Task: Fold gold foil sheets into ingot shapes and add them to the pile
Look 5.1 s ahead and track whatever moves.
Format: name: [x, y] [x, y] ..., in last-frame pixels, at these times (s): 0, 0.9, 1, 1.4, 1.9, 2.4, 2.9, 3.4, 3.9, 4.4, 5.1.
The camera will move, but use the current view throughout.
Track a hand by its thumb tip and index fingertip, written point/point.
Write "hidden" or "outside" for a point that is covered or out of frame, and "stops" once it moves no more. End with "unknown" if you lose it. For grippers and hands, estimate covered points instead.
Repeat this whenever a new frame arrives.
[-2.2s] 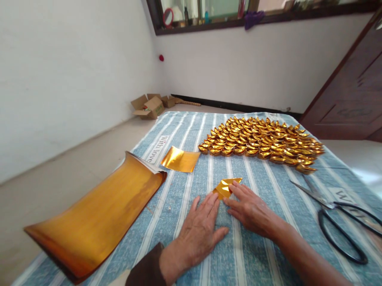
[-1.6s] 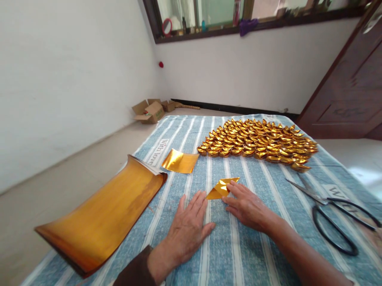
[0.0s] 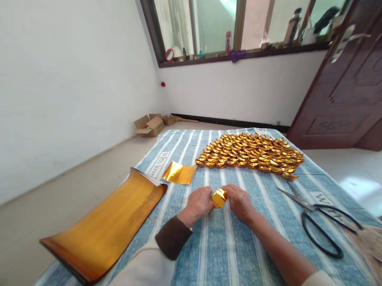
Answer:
small folded gold foil piece: [219, 198] [223, 195] [225, 200] [221, 211] [221, 208] stops
left hand: [212, 204]/[211, 199] [212, 199]/[215, 199] [214, 201]/[215, 206] [216, 219]/[215, 221] [216, 210]/[214, 218] [217, 210]/[218, 210] [217, 211]/[219, 213] [217, 210]/[219, 215] [217, 210]/[218, 217] stops
right hand: [229, 194]/[222, 195] [232, 195]/[231, 197] [234, 200]/[233, 203] [232, 212]/[232, 219] [228, 205]/[229, 210] [228, 204]/[227, 209] [228, 205]/[227, 209] [228, 206]/[226, 208] [228, 206]/[226, 208] [229, 207]/[226, 209] [227, 206]/[229, 212]

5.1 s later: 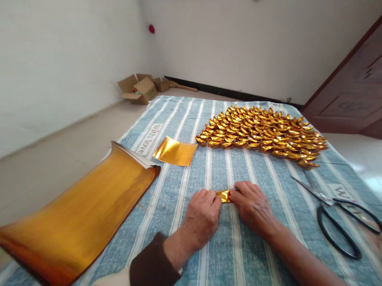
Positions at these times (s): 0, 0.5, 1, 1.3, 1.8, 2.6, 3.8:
left hand: [220, 201]/[219, 208] [218, 198]/[218, 205] [214, 198]/[215, 205] [216, 198]/[217, 207] [219, 200]/[217, 208] [213, 198]/[212, 207] [224, 197]/[228, 197]

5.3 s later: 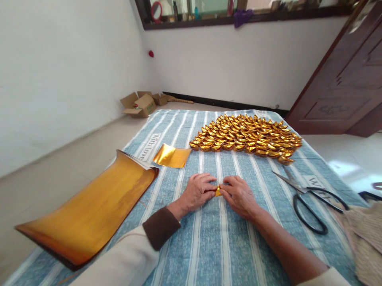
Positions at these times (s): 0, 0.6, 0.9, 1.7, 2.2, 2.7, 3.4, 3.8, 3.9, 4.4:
small folded gold foil piece: [218, 191] [214, 192] [213, 193] [216, 192] [218, 191] [220, 190] [214, 192] [222, 182] [221, 183] [212, 194]
left hand: [215, 194]/[220, 191] [209, 199]/[219, 191] [204, 201]/[219, 189] [213, 196]/[220, 186] [212, 195]/[219, 186] [213, 195]/[218, 186] [212, 195]/[212, 191] [213, 185]/[213, 188] [214, 184]/[215, 187] [212, 191]/[213, 194]
right hand: [221, 190]/[219, 192] [221, 193]/[219, 191] [220, 192]/[218, 191] [221, 193]/[219, 190] [224, 190]/[220, 190] [222, 190]/[225, 185] [222, 190]/[225, 189] [226, 185]/[226, 179] [226, 186]/[225, 185] [218, 205]/[216, 210]

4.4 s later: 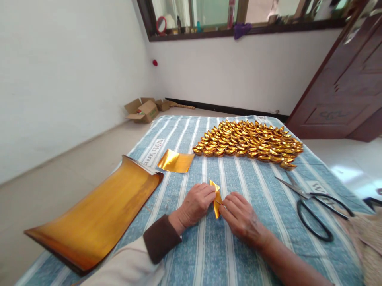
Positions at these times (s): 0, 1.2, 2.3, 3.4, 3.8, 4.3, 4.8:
left hand: [216, 197]/[217, 199] [217, 208]/[218, 202] [210, 203]/[219, 196] [215, 202]/[219, 198] stops
right hand: [222, 211]/[220, 215] [220, 208]/[218, 209] [219, 202]/[220, 208] [218, 202]/[221, 208] [219, 202]/[221, 208] stops

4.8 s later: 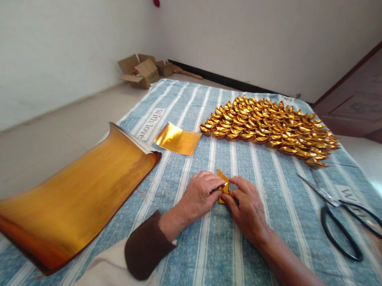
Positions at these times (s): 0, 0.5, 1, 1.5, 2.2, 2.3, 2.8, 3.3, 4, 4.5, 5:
small folded gold foil piece: [223, 188] [224, 189] [224, 189] [224, 189] [225, 190] [224, 190] [224, 190] [223, 190] [221, 187] [213, 182] [210, 177]
left hand: [222, 192]/[228, 187] [221, 191]/[228, 174] [219, 190]/[227, 171] [218, 190]/[227, 173] [217, 191]/[227, 174] [217, 191]/[226, 174] [218, 192]/[226, 175] [218, 193]/[225, 175] [215, 179]/[218, 168] [213, 172]/[215, 180] [211, 172]/[213, 175]
right hand: [227, 193]/[226, 198] [226, 194]/[226, 199] [226, 194]/[226, 199] [225, 196]/[227, 199] [220, 198]/[227, 198] [220, 198]/[227, 198] [230, 197]/[231, 202] [231, 197]/[234, 203] [224, 199]/[227, 203] [217, 199]/[212, 205] [217, 195]/[213, 194]

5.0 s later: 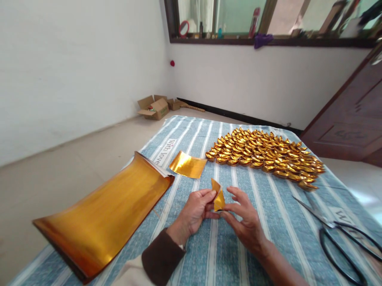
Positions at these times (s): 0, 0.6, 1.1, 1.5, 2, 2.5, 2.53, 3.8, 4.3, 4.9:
small folded gold foil piece: [218, 196] [220, 196] [221, 196] [221, 197] [221, 197] [231, 203] [231, 203] [224, 216] [223, 210] [223, 208]
left hand: [219, 192]/[220, 195] [220, 193]/[223, 196] [219, 194]/[223, 196] [223, 196]/[224, 199] [223, 199]/[225, 201] [226, 205]/[231, 200] [226, 205]/[232, 200] [223, 211]/[226, 204] [221, 213]/[223, 210] [221, 215]/[224, 210]
right hand: [224, 212]/[221, 212] [226, 203]/[226, 211] [227, 201]/[228, 210] [226, 204]/[226, 209] [224, 206]/[225, 208] [234, 203]/[231, 202] [235, 203]/[231, 203] [229, 221]/[226, 225] [227, 219]/[223, 220] [225, 214]/[224, 217]

